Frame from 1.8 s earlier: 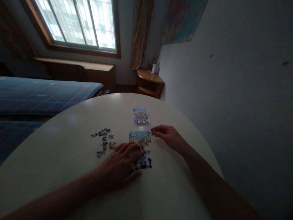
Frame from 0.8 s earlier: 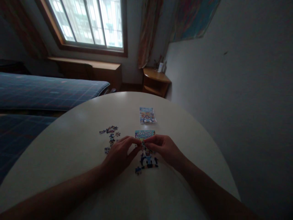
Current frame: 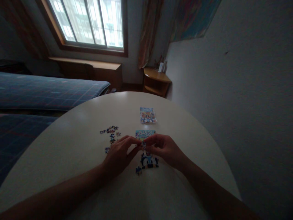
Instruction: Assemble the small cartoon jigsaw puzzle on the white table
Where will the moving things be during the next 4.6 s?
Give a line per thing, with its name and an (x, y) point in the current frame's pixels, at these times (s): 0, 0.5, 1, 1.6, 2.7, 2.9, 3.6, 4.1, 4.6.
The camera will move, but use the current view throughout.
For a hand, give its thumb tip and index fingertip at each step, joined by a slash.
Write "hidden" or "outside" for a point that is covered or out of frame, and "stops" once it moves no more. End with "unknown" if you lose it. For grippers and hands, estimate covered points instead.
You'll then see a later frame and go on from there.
small multicolored jigsaw piece: (143, 144) (144, 144) (143, 143) (156, 140) (155, 142) stops
left hand: (140, 147)/(140, 145) (141, 147)/(141, 146) (142, 148)/(142, 146) (143, 167)/(152, 157) stops
right hand: (144, 148)/(142, 143) (145, 151)/(142, 141) (144, 151)/(144, 144) (158, 145)/(156, 139) (157, 147)/(155, 141) (157, 147)/(155, 141) (157, 147)/(156, 143) stops

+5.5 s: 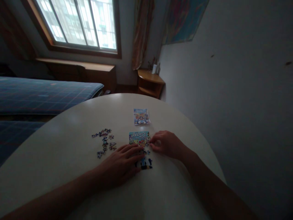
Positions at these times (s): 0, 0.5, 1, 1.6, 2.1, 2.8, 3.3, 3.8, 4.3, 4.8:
small multicolored jigsaw piece: (149, 143) (145, 142) (136, 149) (134, 151) (132, 154) (135, 154) (134, 154) (133, 153) stops
left hand: (138, 169)/(147, 157) (131, 148)/(134, 143) (134, 155)/(134, 150) (134, 161)/(133, 157) (126, 158)/(125, 155) (132, 159)/(135, 157) (130, 156)/(133, 155) (130, 154)/(132, 155) (126, 153)/(127, 151) (125, 147)/(128, 146)
right hand: (152, 145)/(150, 145) (147, 142)/(146, 143) (138, 150)/(135, 150) (142, 146)/(140, 146) (140, 152)/(139, 151) (140, 159)/(138, 156) (140, 159)/(138, 156) (139, 157)/(138, 152) (139, 158)/(135, 153) (138, 162)/(133, 156)

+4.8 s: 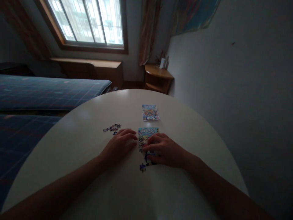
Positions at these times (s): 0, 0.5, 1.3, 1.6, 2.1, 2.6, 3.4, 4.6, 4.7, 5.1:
pale blue and pink jigsaw piece: hidden hidden hidden hidden hidden (136, 144) (159, 147) (161, 150) (161, 150) (159, 152)
left hand: (134, 142)/(137, 141) (136, 147)/(141, 141) (119, 137)/(122, 128) (122, 137)/(123, 134) (122, 138)/(122, 138) (132, 143)/(131, 144) (146, 176)/(154, 167) stops
right hand: (148, 157)/(142, 151) (148, 158)/(143, 151) (153, 151)/(147, 135) (152, 150)/(147, 134) (154, 145)/(149, 132) (147, 148)/(144, 141) (162, 150)/(162, 149) (160, 151)/(164, 150) (161, 151)/(164, 151) (160, 153)/(163, 152)

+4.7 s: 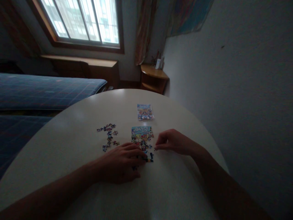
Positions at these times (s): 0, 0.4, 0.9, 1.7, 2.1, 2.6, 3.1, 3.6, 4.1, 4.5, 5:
left hand: (140, 175)/(147, 166) (139, 175)/(147, 166) (139, 175)/(147, 166) (139, 174)/(148, 166) (139, 171)/(148, 165) (115, 129)/(114, 130) (111, 144)/(112, 137) (110, 146)/(110, 142) (110, 146)/(111, 142) (109, 143)/(108, 140) (107, 141)/(107, 137)

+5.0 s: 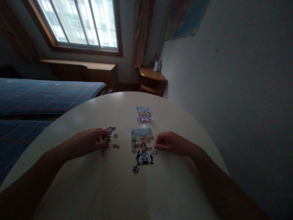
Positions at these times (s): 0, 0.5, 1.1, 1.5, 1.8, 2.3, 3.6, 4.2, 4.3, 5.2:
orange and dark patterned jigsaw piece: (116, 146) (116, 146) (116, 146) (116, 147) (124, 144) (137, 145) (139, 147) (140, 144) (138, 145) (138, 141)
left hand: (107, 145)/(107, 140) (106, 143)/(107, 142) (115, 145)/(116, 142) (116, 146)/(115, 146) (121, 145)/(124, 146) (137, 148)/(136, 147) (137, 147)/(137, 146) (137, 147)/(140, 144) (137, 147)/(138, 143) (133, 145)/(137, 143)
right hand: (155, 147)/(158, 149) (155, 151)/(158, 148) (156, 148)/(159, 147) (155, 144)/(159, 146) (153, 144)/(157, 146) (140, 154)/(140, 146) (139, 153)/(141, 146) (139, 149)/(142, 144) (138, 150)/(141, 145) (142, 142)/(144, 139)

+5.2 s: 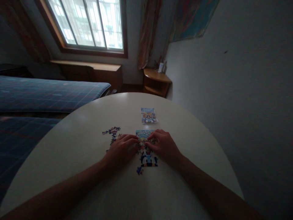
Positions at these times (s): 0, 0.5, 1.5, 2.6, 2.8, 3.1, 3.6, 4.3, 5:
left hand: (137, 146)/(141, 144) (138, 146)/(141, 144) (139, 149)/(144, 145) (139, 150)/(143, 145) (139, 150)/(143, 145) (140, 150)/(143, 146) (118, 129)/(119, 127) (122, 133)/(125, 132) (124, 139)/(126, 137)
right hand: (146, 144)/(148, 141) (145, 145)/(147, 143) (146, 145)/(146, 142) (149, 144)/(147, 144) (149, 148)/(144, 145) (150, 148)/(145, 146) (156, 138)/(151, 134) (158, 136)/(152, 131) (157, 137)/(151, 131)

